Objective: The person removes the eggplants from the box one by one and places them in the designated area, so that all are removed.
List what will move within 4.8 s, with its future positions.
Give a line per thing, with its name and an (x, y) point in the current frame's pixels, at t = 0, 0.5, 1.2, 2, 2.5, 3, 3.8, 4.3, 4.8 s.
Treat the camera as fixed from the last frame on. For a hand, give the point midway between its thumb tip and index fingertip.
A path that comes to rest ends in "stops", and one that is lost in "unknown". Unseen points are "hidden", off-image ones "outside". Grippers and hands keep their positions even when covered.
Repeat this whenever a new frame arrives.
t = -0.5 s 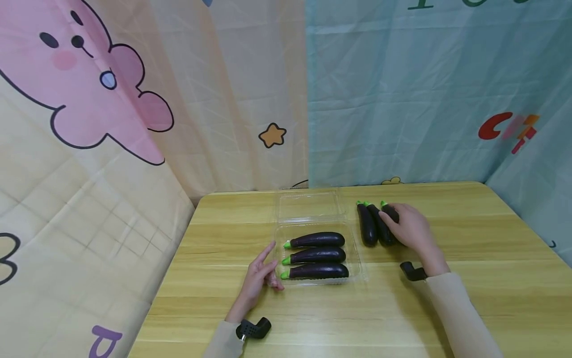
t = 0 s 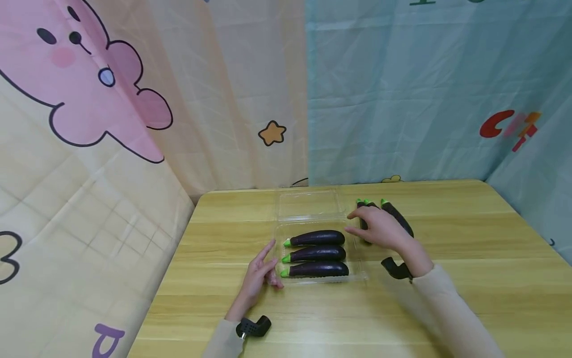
dark purple eggplant: (316, 254) (316, 254) (314, 255) (314, 254) (313, 252) (314, 249) (318, 234) (325, 221) (346, 207)
right hand: (346, 225) (325, 248) (318, 255) (317, 255) (318, 252) (317, 250) (322, 238) (328, 228) (349, 212)

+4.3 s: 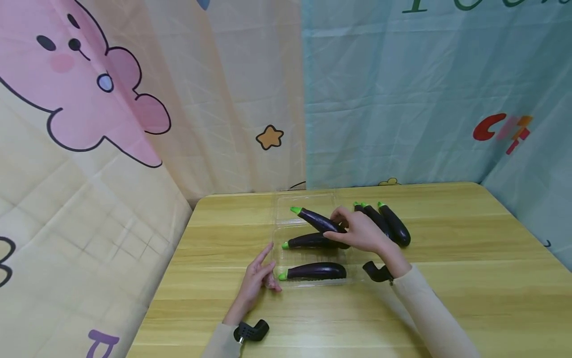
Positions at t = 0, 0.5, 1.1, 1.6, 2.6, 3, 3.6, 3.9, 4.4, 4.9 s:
dark purple eggplant: (323, 224) (344, 209) (388, 201) (411, 210) (409, 220) (409, 220) (411, 226) stops
right hand: (326, 230) (346, 214) (391, 205) (415, 214) (413, 224) (415, 220) (357, 215) (325, 236) (310, 272) (311, 276)

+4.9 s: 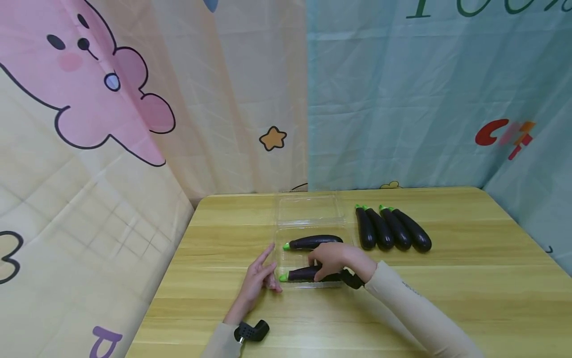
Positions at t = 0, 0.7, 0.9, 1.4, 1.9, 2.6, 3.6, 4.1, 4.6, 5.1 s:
dark purple eggplant: (313, 273) (314, 265) (313, 261) (317, 243) (338, 219) (412, 204) (425, 219) (423, 222) (424, 223) (427, 227)
right hand: (312, 278) (311, 268) (310, 263) (315, 246) (335, 221) (412, 204) (429, 220) (427, 223) (430, 222) (415, 210)

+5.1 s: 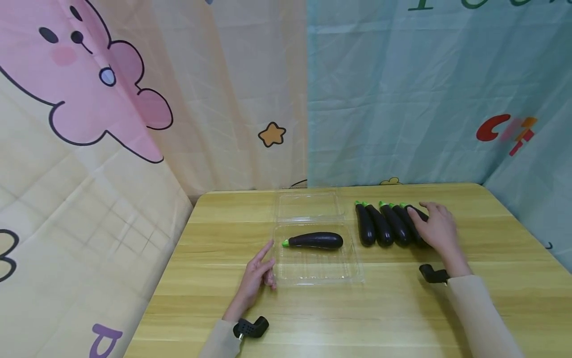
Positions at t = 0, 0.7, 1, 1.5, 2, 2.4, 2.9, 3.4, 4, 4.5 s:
dark purple eggplant: (315, 240) (315, 240) (315, 240) (313, 240) (313, 246) (314, 238) (325, 219) (362, 194) (423, 189) (447, 207)
right hand: (416, 207) (338, 218) (317, 234) (314, 242) (316, 248) (317, 242) (326, 223) (363, 198) (426, 194) (455, 210)

